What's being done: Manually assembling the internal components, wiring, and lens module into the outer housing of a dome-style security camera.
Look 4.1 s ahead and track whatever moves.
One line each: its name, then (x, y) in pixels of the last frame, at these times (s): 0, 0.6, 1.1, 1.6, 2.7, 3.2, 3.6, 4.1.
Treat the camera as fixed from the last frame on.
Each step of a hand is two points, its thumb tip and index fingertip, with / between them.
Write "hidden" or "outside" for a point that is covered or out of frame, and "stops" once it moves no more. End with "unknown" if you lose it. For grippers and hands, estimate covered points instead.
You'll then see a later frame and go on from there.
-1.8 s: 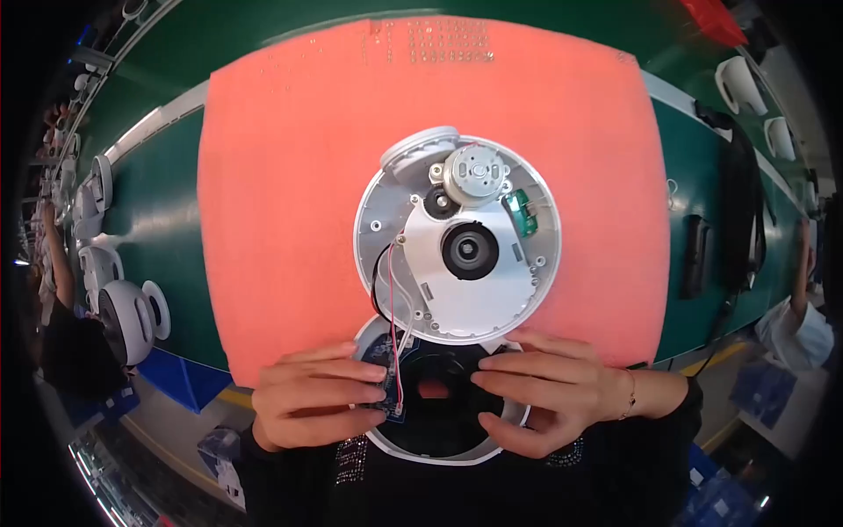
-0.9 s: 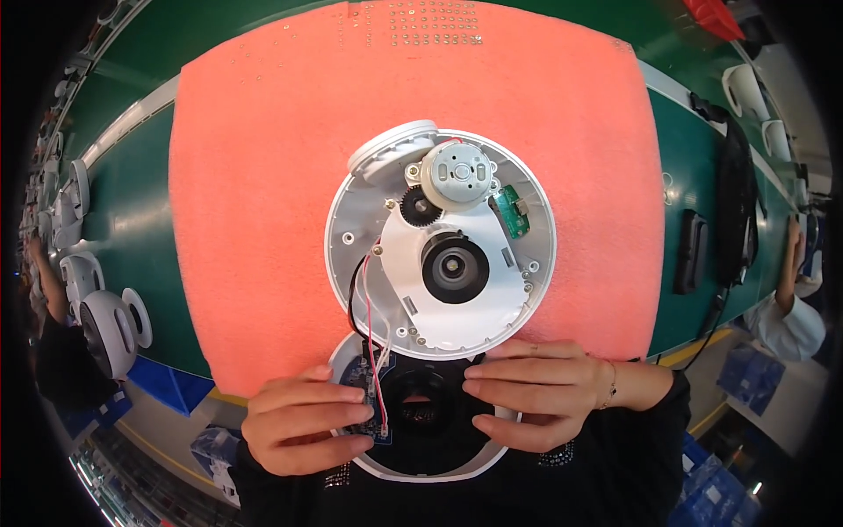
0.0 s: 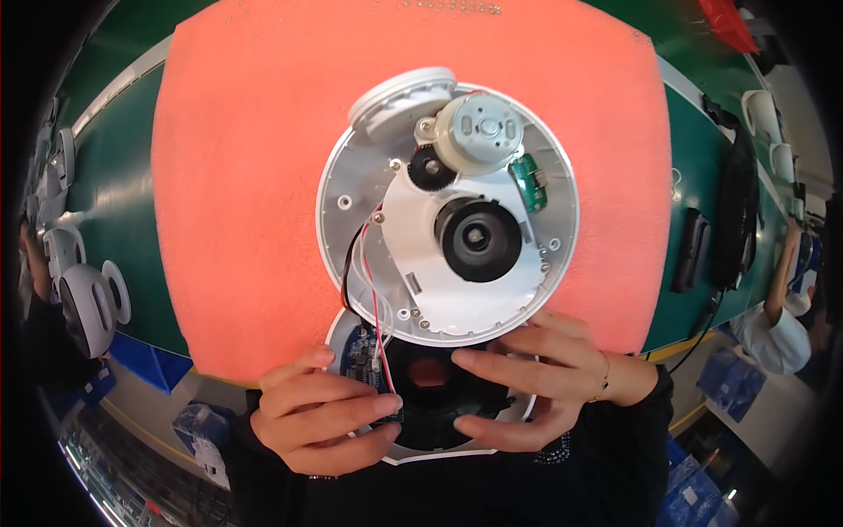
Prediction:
white dome camera with wired cover: (444, 263) (446, 246) (450, 239) (449, 250) (448, 254) (447, 245) (449, 243) (444, 238)
left hand: (375, 420)/(386, 428) (383, 416)/(387, 431) (388, 428)/(404, 438) (363, 451)/(364, 462) (375, 429)/(369, 436) (388, 421)/(394, 433) (387, 418)/(396, 427) (403, 431)/(424, 446)
right hand: (476, 407)/(465, 416) (469, 399)/(478, 408) (477, 407)/(484, 411) (524, 371)/(484, 313) (531, 362)/(488, 319) (517, 399)/(533, 401) (509, 399)/(516, 407) (524, 379)/(545, 380)

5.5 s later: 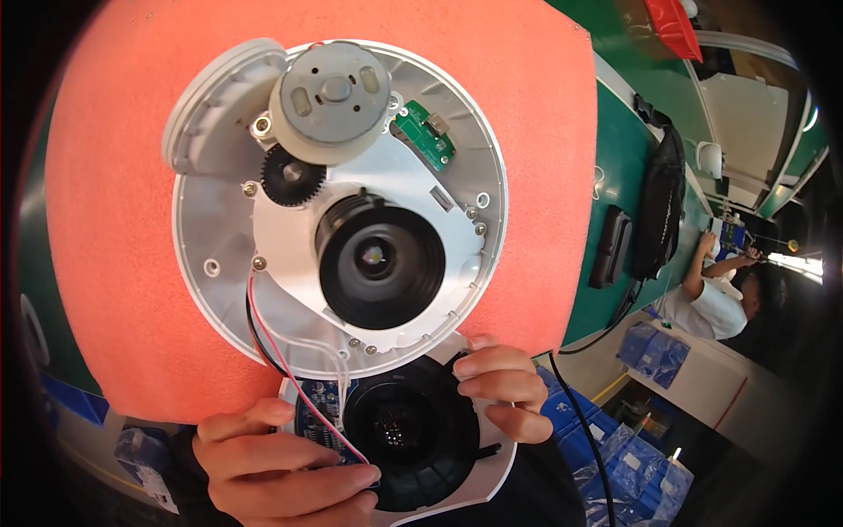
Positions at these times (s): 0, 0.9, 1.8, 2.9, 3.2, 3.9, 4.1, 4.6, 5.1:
white dome camera with wired cover: (353, 257) (350, 279) (325, 280) (336, 280) (335, 281) (321, 278) (320, 279) (321, 276) (340, 278)
left hand: (333, 485)/(349, 501) (304, 453)/(275, 437) (255, 399)/(203, 369) (271, 400)/(261, 397) (266, 399)/(246, 397) (228, 397)/(194, 371) (227, 397)/(185, 368) (252, 392)/(222, 394) (319, 459)/(316, 457)
right hand: (465, 402)/(486, 410) (434, 432)/(453, 401) (408, 473)/(403, 430) (421, 467)/(426, 417) (426, 484)/(414, 424) (396, 458)/(393, 438) (390, 443)/(394, 438) (431, 398)/(425, 394) (444, 459)/(444, 451)

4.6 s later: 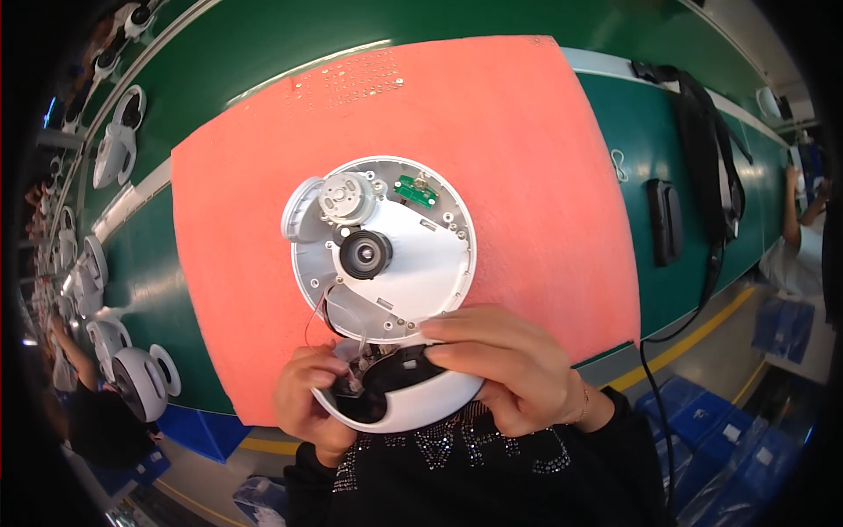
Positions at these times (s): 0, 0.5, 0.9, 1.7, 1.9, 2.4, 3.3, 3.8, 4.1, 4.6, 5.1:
white dome camera with wired cover: (386, 287) (407, 292) (416, 286) (414, 290) (419, 284) (412, 287) (410, 288) (414, 290) (402, 286) (393, 288) (383, 282)
left hand: (350, 375)/(328, 375) (393, 427)/(389, 423) (395, 424)/(400, 427) (402, 437)/(412, 446) (407, 448)/(416, 456) (383, 468)/(393, 480) (370, 455)/(382, 468) (378, 393)/(363, 397) (367, 393)/(347, 382) (320, 368)/(313, 355) (337, 374)/(301, 348)
right hand: (477, 372)/(441, 347) (484, 422)/(477, 410) (498, 404)/(481, 404) (479, 408)/(486, 404) (496, 404)/(508, 401) (500, 398)/(511, 397) (499, 397)/(507, 397) (475, 414)/(467, 391) (474, 404)/(465, 359) (422, 438)/(405, 366) (418, 421)/(404, 355)

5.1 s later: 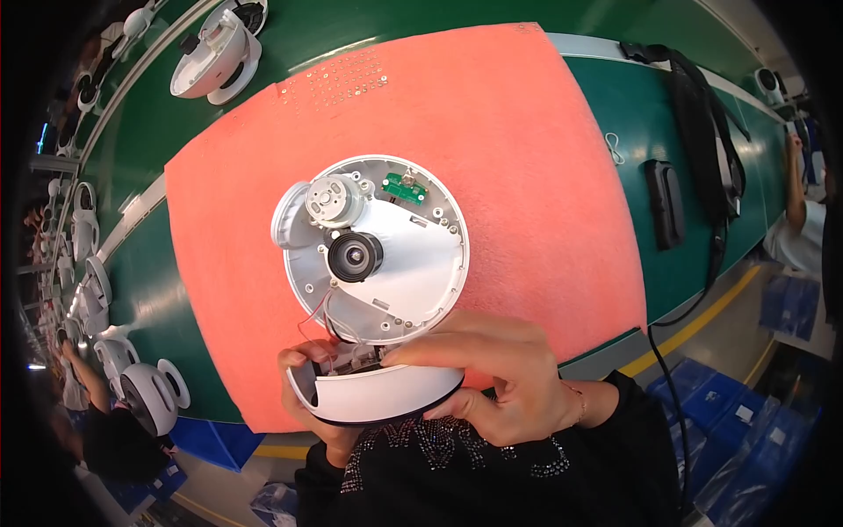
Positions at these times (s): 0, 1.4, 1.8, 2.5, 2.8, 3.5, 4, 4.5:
white dome camera with wired cover: (375, 283) (350, 294) (345, 296) (361, 297) (355, 299) (356, 293) (362, 286) (365, 282)
left hand: (339, 377)/(303, 353) (374, 431)/(317, 354) (390, 416)/(375, 387) (408, 402)/(381, 412) (410, 405)/(376, 411) (412, 394)/(382, 402) (422, 394)/(387, 400) (419, 386)/(394, 400)
right hand: (417, 420)/(398, 355) (451, 364)/(442, 344) (466, 361)/(439, 349) (498, 359)/(454, 361) (448, 395)/(430, 365) (427, 410)/(414, 368) (418, 413)/(426, 367) (410, 411)/(433, 365)

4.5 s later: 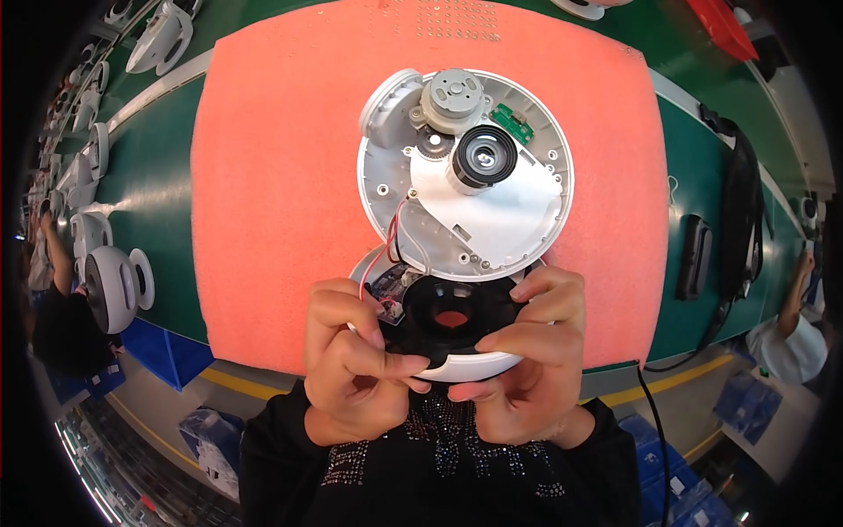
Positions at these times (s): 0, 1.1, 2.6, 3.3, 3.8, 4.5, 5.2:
white dome camera with wired cover: (461, 221) (463, 213) (97, 168) stops
white dome camera with wired cover: (586, 7) (586, 7) (586, 7) outside (380, 84) (419, 222) (405, 161)
left hand: (438, 362)/(415, 372) (383, 386)/(361, 350) (276, 256)/(276, 195) (293, 92)/(367, 87) (253, 137)/(341, 141) (202, 316)/(289, 248) (299, 242)/(295, 183)
right hand: (437, 390)/(486, 344) (468, 429)/(481, 326) (176, 76)/(215, 54) (703, 33)/(706, 35) (573, 36)/(507, 3) (368, 444)/(329, 406) (471, 111)/(449, 74)

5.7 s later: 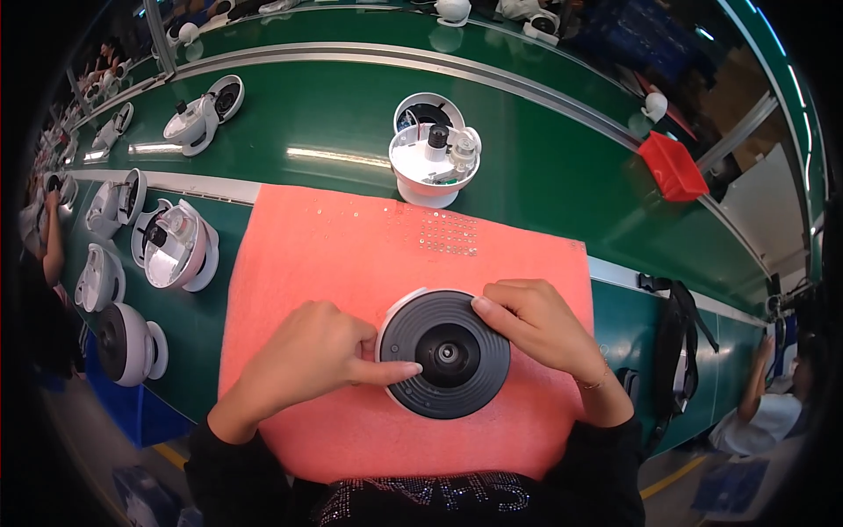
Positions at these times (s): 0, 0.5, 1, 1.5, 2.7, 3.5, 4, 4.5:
white dome camera with wired cover: (444, 353) (438, 353) (432, 351) (435, 349) (434, 130) (522, 165) stops
white dome camera with wired cover: (433, 154) (433, 154) (433, 154) (433, 154) (433, 154) (585, 189) (484, 108) (360, 319)
left hand: (400, 375)/(350, 362) (408, 372)/(347, 366) (402, 371)/(347, 362) (405, 366)/(373, 351) (329, 130)/(376, 117) (419, 187)/(429, 181) (319, 203)/(387, 202) (255, 355)/(310, 344)
right hand: (475, 305)/(503, 320) (454, 386)/(448, 338) (456, 392)/(415, 363) (468, 327)/(460, 284) (393, 183)/(466, 124) (587, 202)/(585, 214) (540, 161)/(529, 142) (431, 292)/(409, 273)

